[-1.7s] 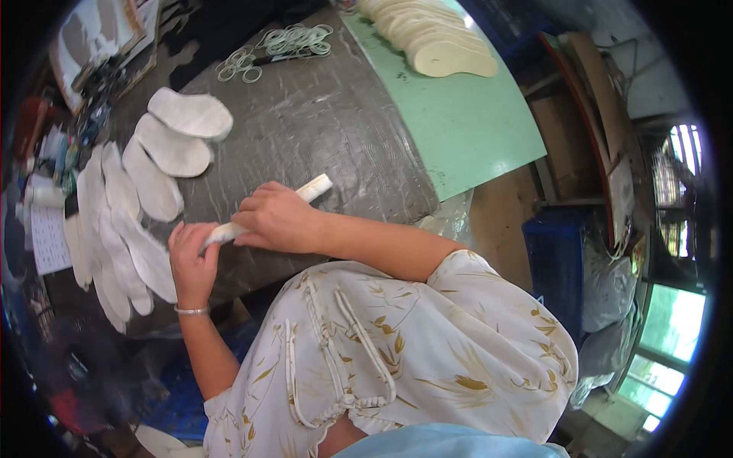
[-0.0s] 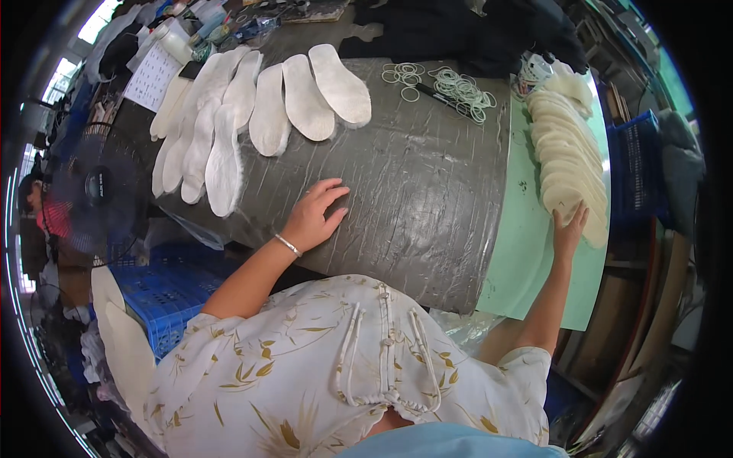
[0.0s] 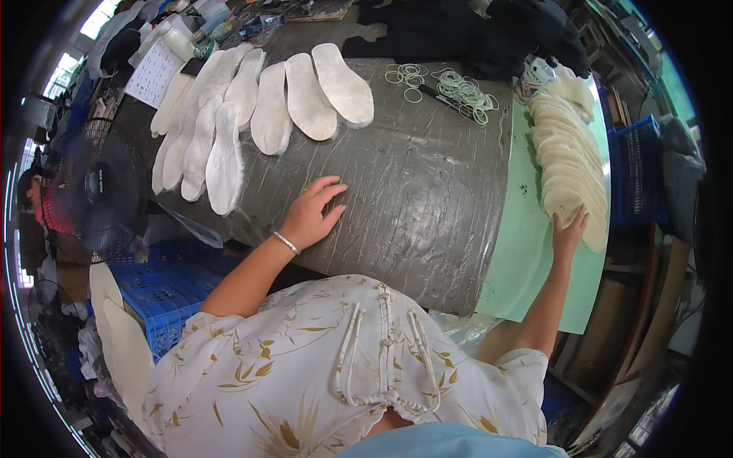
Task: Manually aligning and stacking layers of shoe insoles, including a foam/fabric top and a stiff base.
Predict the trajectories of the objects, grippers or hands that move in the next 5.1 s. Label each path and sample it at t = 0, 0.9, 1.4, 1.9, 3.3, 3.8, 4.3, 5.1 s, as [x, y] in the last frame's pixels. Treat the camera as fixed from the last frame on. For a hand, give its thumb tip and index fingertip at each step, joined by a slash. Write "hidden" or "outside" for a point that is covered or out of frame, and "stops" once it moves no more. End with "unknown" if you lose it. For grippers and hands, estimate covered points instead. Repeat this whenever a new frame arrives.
white fleece insole top: [342, 85] [330, 62] [297, 9] [392, 231] [395, 224] stops
beige insole base marked L: [126, 355] [126, 355] [126, 355] [126, 355] [124, 336] [74, 327] [142, 353] [402, 209]
left hand: [339, 212]/[341, 192] [323, 146]/[320, 128] [308, 138]/[304, 122] [299, 200]/[297, 186] [131, 342]/[133, 342] [49, 338]/[48, 343] [111, 267]/[103, 251] [303, 205]/[310, 198]
right hand: [554, 212]/[580, 201] [380, 60]/[387, 61] outside [478, 254]/[475, 247] [471, 185]/[471, 201] [458, 189]/[458, 199] [119, 330]/[102, 285] [540, 238]/[551, 206]

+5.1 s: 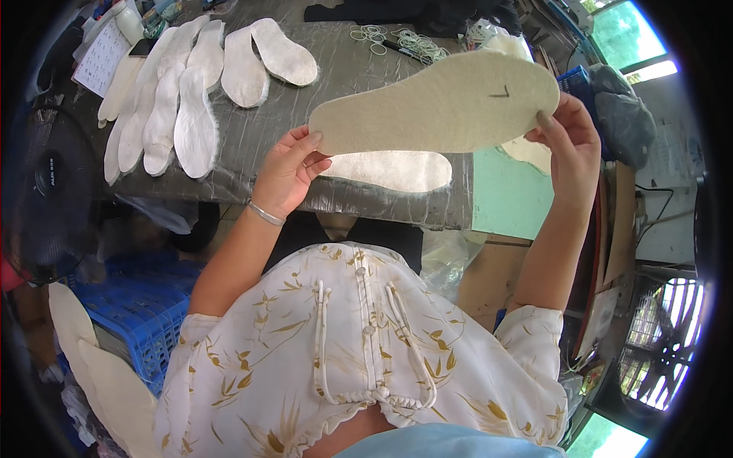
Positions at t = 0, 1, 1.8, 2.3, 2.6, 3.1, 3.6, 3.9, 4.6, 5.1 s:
white fleece insole top: [389, 169] [389, 169] [389, 169] [389, 169] [389, 169] [389, 169] [389, 169] [389, 169] [427, 172] [430, 173]
beige insole base marked L: [435, 109] [384, 175] [386, 176] [381, 176] [382, 178] [379, 169] [378, 169] [384, 167] [409, 167] [433, 158]
left hand: [312, 136]/[315, 131] [308, 176]/[290, 158] [310, 176]/[297, 158] [307, 173]/[297, 159] [308, 175]/[301, 162] [294, 179]/[291, 168] [291, 182]/[288, 172] [284, 182]/[281, 172] [415, 153]/[403, 162] [427, 162]/[418, 170]
right hand: [543, 115]/[542, 98] [476, 189]/[474, 194] [488, 184]/[485, 188] [480, 184]/[475, 186] [477, 186]/[472, 188] [465, 187]/[460, 192] [459, 187]/[455, 192] [452, 188]/[450, 191] [438, 190]/[437, 191] [438, 187]/[438, 188]

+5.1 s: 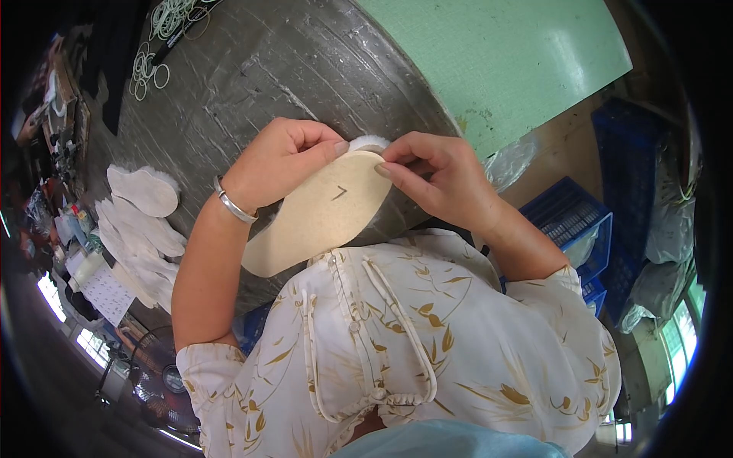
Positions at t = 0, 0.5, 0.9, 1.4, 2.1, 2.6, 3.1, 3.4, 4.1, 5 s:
white fleece insole top: [365, 143] [358, 143] [341, 147] [255, 277] [212, 394] [197, 377] [228, 383] [209, 373] [218, 375] [215, 383]
beige insole base marked L: [321, 213] [327, 211] [310, 228] [242, 304] [172, 394] [153, 375] [167, 293] [162, 368] [176, 373] [176, 382]
left hand: [344, 147]/[347, 157] [335, 147]/[345, 154] [314, 177]/[325, 149] [271, 309]/[229, 286] [183, 400]/[182, 375] [153, 374]/[160, 352] [123, 308]/[130, 289] [156, 364]/[158, 342] [181, 370]/[180, 351] [193, 379]/[179, 369]
right hand: [387, 171]/[391, 165] [389, 168]/[391, 161] [363, 202]/[354, 131] [275, 308]/[211, 261] [178, 392]/[172, 405] [166, 379]/[160, 393] [239, 388]/[228, 402] [186, 377]/[177, 393] [196, 382]/[187, 399] [206, 394]/[180, 396]

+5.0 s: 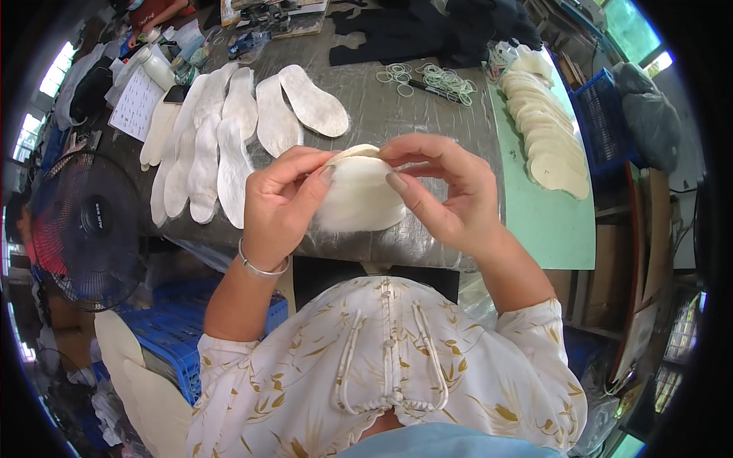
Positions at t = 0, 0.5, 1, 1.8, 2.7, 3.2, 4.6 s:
white fleece insole top: [359, 197] [351, 200] [349, 201] [349, 197] [363, 189] [360, 189] [369, 184]
beige insole base marked L: [356, 151] [348, 165] [347, 166] [349, 177] [371, 167] [363, 167] [377, 168]
left hand: [329, 176]/[339, 157] [311, 184]/[322, 171] [310, 183]/[318, 163] [324, 189]/[327, 167] [299, 163]/[305, 141] [303, 175]/[305, 152] [276, 159]/[283, 135]
right hand: [395, 179]/[393, 151] [388, 181]/[389, 175] [377, 184]/[382, 180] [373, 195]/[377, 174] [403, 193]/[407, 177] [403, 187]/[411, 180] [441, 205]/[437, 177]

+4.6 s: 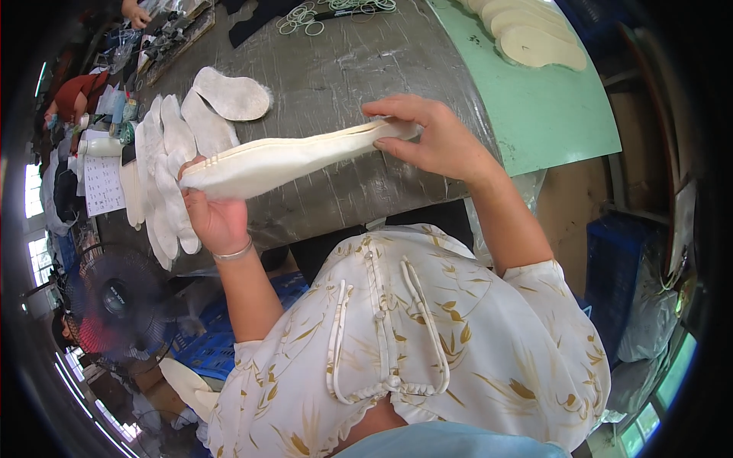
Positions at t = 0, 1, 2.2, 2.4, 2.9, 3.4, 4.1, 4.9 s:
white fleece insole top: [286, 164] [283, 173] [306, 122] [292, 124] [292, 122] [268, 93] [320, 160] [315, 160]
beige insole base marked L: [286, 143] [283, 152] [307, 137] [292, 135] [248, 119] [249, 103] [306, 138] [308, 142]
left hand: [191, 192]/[190, 163] [191, 208]/[186, 179] [266, 106]/[294, 97] [250, 104]/[266, 103] [257, 109]/[254, 107] [287, 103]/[263, 107] [322, 175]/[312, 121] [318, 184]/[320, 135]
right hand: [385, 144]/[365, 114] [380, 146]/[361, 136] [372, 149]/[363, 143] [358, 183]/[353, 151] [336, 160]/[330, 144] [327, 153]/[325, 142] [347, 108]/[315, 102] [356, 101]/[339, 95]

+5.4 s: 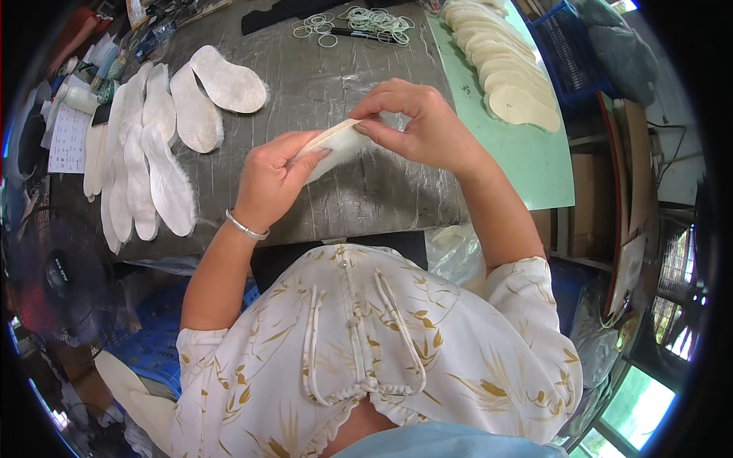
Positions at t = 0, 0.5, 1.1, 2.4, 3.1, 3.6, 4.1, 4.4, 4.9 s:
white fleece insole top: [334, 152] [343, 149] [350, 140] [520, 109] [498, 98] hidden hidden hidden hidden
beige insole base marked L: [325, 135] [339, 134] [347, 114] [518, 126] [516, 122] [509, 106] [519, 105] stops
white fleece insole top: [228, 80] [228, 80] [228, 80] [228, 80] [228, 80] [226, 79] [290, 67] [302, 72] [350, 124]
left hand: [321, 154]/[324, 137] [317, 155]/[324, 137] [292, 177]/[291, 164] [342, 188]/[345, 157] [311, 160]/[305, 134] [248, 117]/[245, 108] [327, 98]/[322, 97] [317, 106]/[315, 94] [234, 65]/[232, 62]
right hand: [367, 128]/[359, 118] [378, 134]/[364, 123] [425, 116]/[418, 107] [535, 135]/[537, 125] [528, 136]/[531, 102] [533, 112]/[530, 79] [385, 98]/[382, 105] [365, 95]/[363, 103] [426, 144]/[433, 150]

